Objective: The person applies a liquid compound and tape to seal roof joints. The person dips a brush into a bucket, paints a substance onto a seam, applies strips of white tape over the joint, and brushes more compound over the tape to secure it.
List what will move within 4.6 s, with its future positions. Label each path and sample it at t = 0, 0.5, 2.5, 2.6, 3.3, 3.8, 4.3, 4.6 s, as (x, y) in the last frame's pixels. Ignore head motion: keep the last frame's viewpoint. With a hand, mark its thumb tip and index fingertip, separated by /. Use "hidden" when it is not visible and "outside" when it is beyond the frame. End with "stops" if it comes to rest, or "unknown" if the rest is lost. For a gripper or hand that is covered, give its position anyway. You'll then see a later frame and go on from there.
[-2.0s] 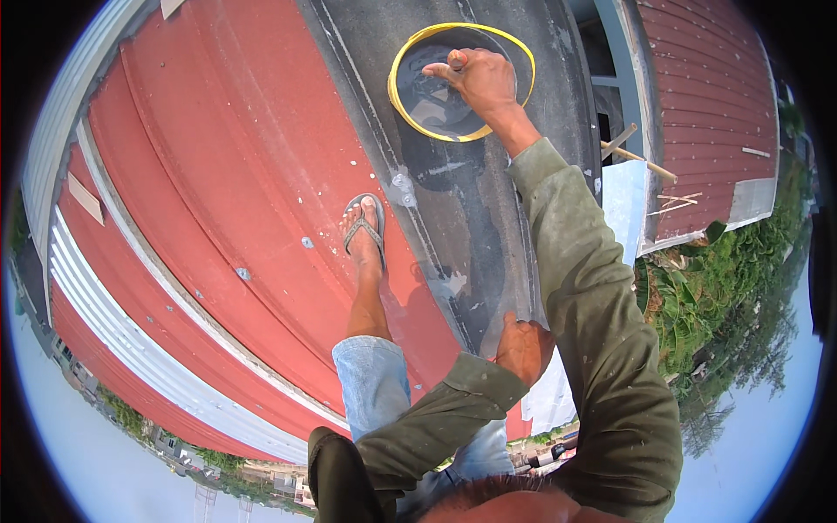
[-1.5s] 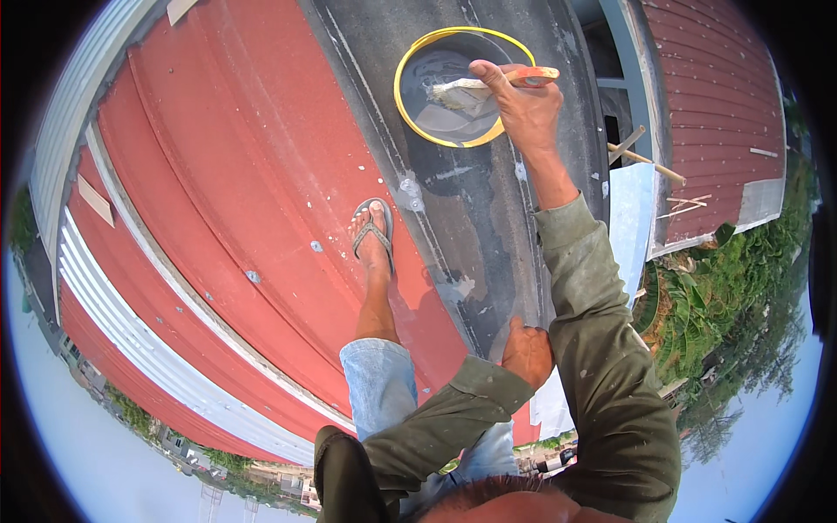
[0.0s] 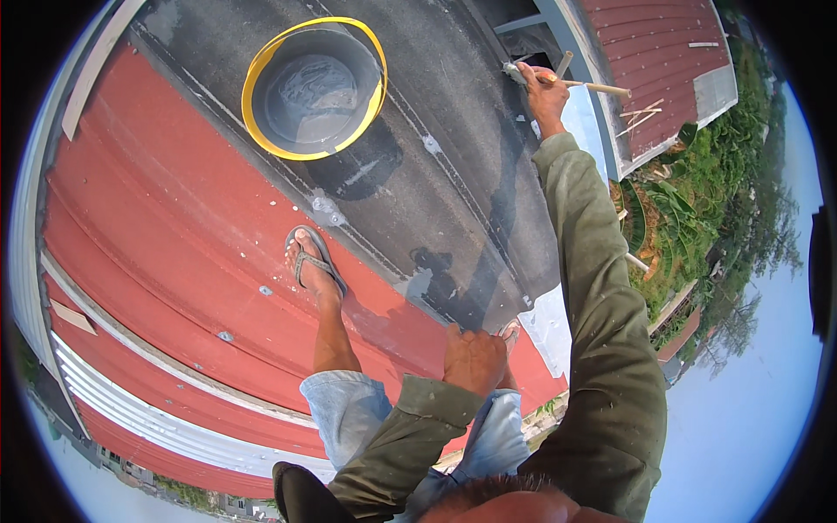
right hand: (522, 65)/(530, 72) (511, 86)/(523, 86) (525, 75)/(535, 74) (526, 75)/(536, 74) (519, 79)/(529, 79) (506, 89)/(517, 85) (512, 88)/(520, 80) (511, 83)/(520, 77)

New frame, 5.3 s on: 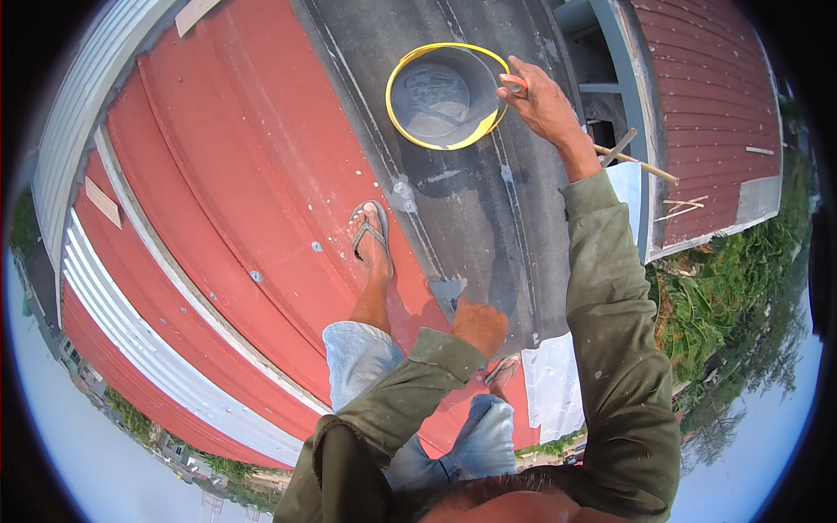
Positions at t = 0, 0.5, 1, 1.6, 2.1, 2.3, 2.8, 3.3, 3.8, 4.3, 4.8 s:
yellow bucket: (446, 97) (421, 105) (430, 104) (440, 104) (469, 103) (476, 95) (529, 64) (550, 14) (650, 120) (665, 192) (696, 170)
paintbrush with orange-tipped handle: (514, 85) (479, 111) (473, 118) (494, 121) hidden hidden hidden hidden hidden hidden hidden
white tape strips: hidden hidden (293, 253) (303, 354) (306, 415) (291, 423) (307, 439) (306, 445) (279, 448) (263, 456) (278, 445)
left hand: (499, 336)/(486, 327) (455, 272)/(463, 261) (298, 260)/(295, 247) (305, 356)/(298, 342) (308, 421)/(291, 404) (295, 431)/(277, 412) (310, 442)/(302, 434) (296, 438)/(288, 432) (259, 434)/(240, 415) (243, 432)/(232, 421) (266, 430)/(257, 425)
right hand: (502, 90)/(509, 65) (468, 111)/(484, 109) (460, 119)/(475, 121) (473, 125)/(481, 115) (517, 120)/(523, 113) (532, 112)/(544, 115) (609, 49)/(623, 64) (684, 13)/(697, 49) (725, 130)/(722, 163) (725, 204)/(724, 217) (746, 193)/(742, 207)

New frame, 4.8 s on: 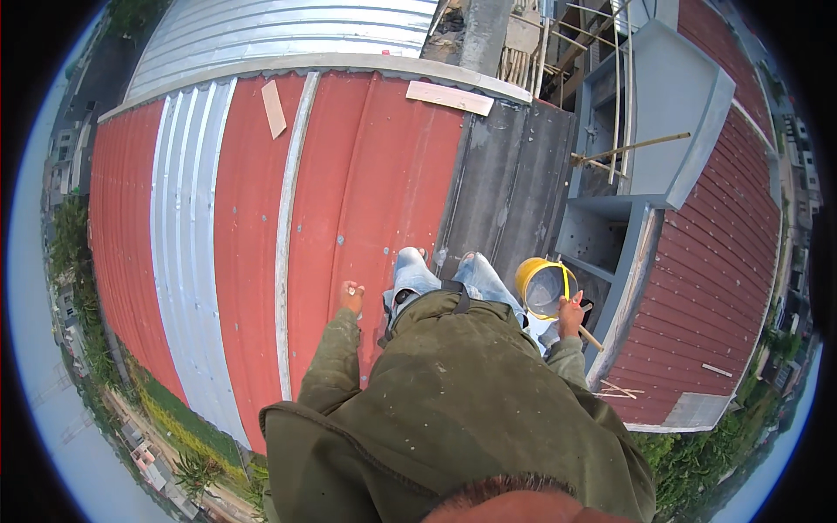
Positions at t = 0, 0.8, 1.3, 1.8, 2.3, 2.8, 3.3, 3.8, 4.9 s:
yellow bucket: (545, 286) (549, 267) (547, 267) (546, 261) (526, 238) (512, 222) (504, 219) (505, 198) (435, 22)
white tape strips: (354, 298) (364, 318) (363, 321) (365, 327) (343, 322) (325, 323) (318, 322) (283, 284) hidden
left hand: (359, 287)/(352, 285) (370, 302)/(361, 298) (368, 306)/(360, 303) (368, 312)/(360, 310) (347, 305)/(344, 303) (329, 305)/(327, 303) (322, 306)/(320, 304) (286, 280)/(280, 276) (345, 93)/(342, 93)
right hand: (560, 296)/(559, 302) (571, 274)/(567, 284) (566, 271)/(566, 280) (566, 263)/(567, 272) (557, 240)/(558, 249) (549, 222)/(550, 229) (540, 213)/(541, 220) (526, 184)/(525, 190) (461, 8)/(462, 12)

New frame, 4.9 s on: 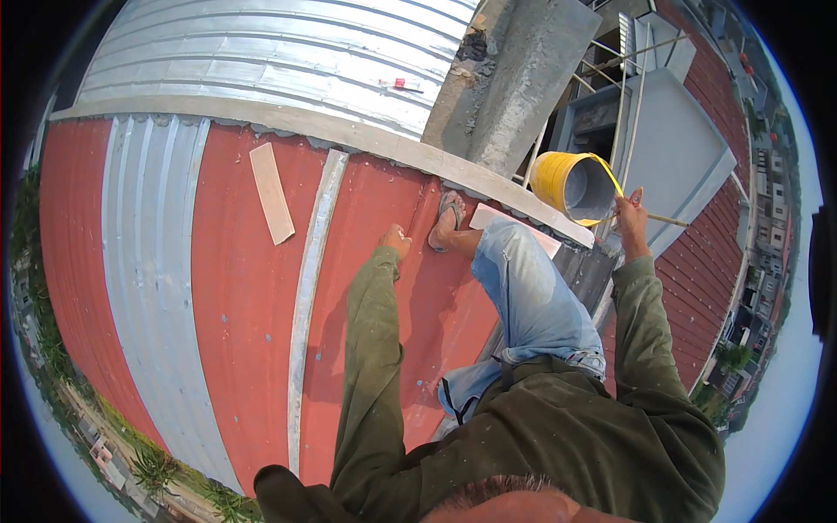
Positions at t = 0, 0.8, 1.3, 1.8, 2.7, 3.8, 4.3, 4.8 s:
yellow bucket: (573, 187) (559, 201) (578, 218) (582, 277) (550, 313) (532, 333) (519, 323) (514, 339)
paintbrush with orange-tipped handle: hidden hidden hidden (591, 301) (526, 349) (496, 368) (480, 358) (475, 365)
white tape strips: hidden (320, 139) (243, 94) hidden hidden hidden hidden hidden
left hand: (409, 241)/(400, 231) (326, 144)/(321, 133) (245, 99)/(244, 83) (478, 55)/(479, 46) (539, 33)/(542, 32) (627, 73)/(624, 76) (649, 94)/(645, 96) (662, 108)/(657, 111)
right hand: (618, 195)/(618, 203) (580, 206)/(583, 212) (589, 234)/(588, 240) (587, 290)/(582, 300) (546, 333)/(535, 336) (523, 358)/(509, 356) (505, 356)/(491, 354) (501, 361)/(486, 360)

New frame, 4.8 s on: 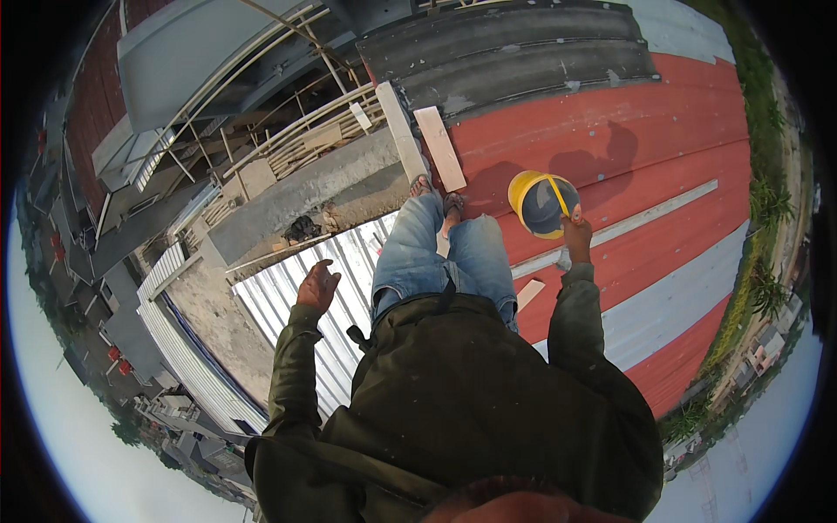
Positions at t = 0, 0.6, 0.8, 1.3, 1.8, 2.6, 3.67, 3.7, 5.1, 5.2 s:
yellow bucket: (543, 203) (514, 172) (497, 160) (475, 135) stops
paintbrush with orange-tipped handle: (570, 238) (540, 201) (523, 180) (499, 145) (508, 130) (515, 134) (505, 131) (504, 130) (519, 120) (521, 123)
long pale pink plank: (441, 148) (441, 148) (441, 148) (439, 147) (439, 140) (379, 160) hidden hidden hidden hidden
left hand: (337, 276)/(329, 263) (354, 225)/(356, 222) (386, 167)/(387, 162) (436, 136)/(447, 130) (445, 129)/(447, 127) (346, 181)/(340, 178) (408, 86)/(406, 84) stops
right hand: (562, 214)/(564, 221) (529, 183)/(535, 190) (511, 172)/(516, 173) (492, 145)/(498, 146) (498, 129)/(506, 134) (499, 120)/(506, 126) (494, 126)/(502, 133) (494, 127)/(503, 133) (508, 113)/(516, 114) (512, 116)/(520, 117)

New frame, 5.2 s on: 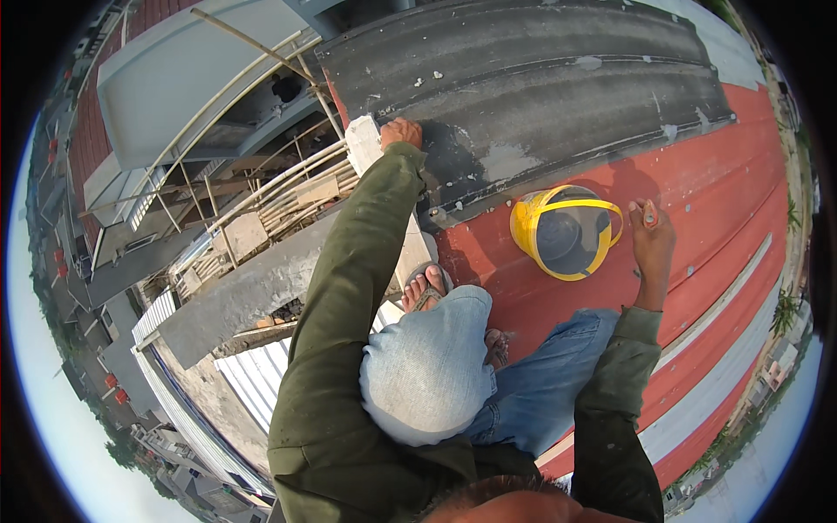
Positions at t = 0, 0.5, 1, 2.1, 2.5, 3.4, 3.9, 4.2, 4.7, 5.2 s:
paintbrush with orange-tipped handle: (649, 220) (652, 224) (650, 222) (569, 254) (464, 240) (461, 251) (461, 246) (453, 250) (447, 253) (462, 256)
white tape strips: hidden hidden hidden (383, 282) (428, 259) (430, 266) (433, 260) (432, 268) (428, 276) (432, 267)
left hand: (412, 130)/(408, 129) (413, 137)/(413, 132) (455, 216)/(465, 206) (395, 257)/(388, 244) (438, 244)/(438, 237) (435, 262)/(434, 253) (433, 260)/(432, 248) (437, 265)/(436, 259) (427, 262)/(432, 261) (428, 252)/(434, 254)
right hand: (634, 204)/(641, 204) (638, 205)/(642, 205) (634, 204)/(638, 204) (548, 226)/(545, 217) (451, 240)/(449, 226) (450, 257)/(452, 250) (448, 252)/(448, 241) (445, 254)/(451, 251) (437, 260)/(440, 257) (439, 244)/(439, 246)

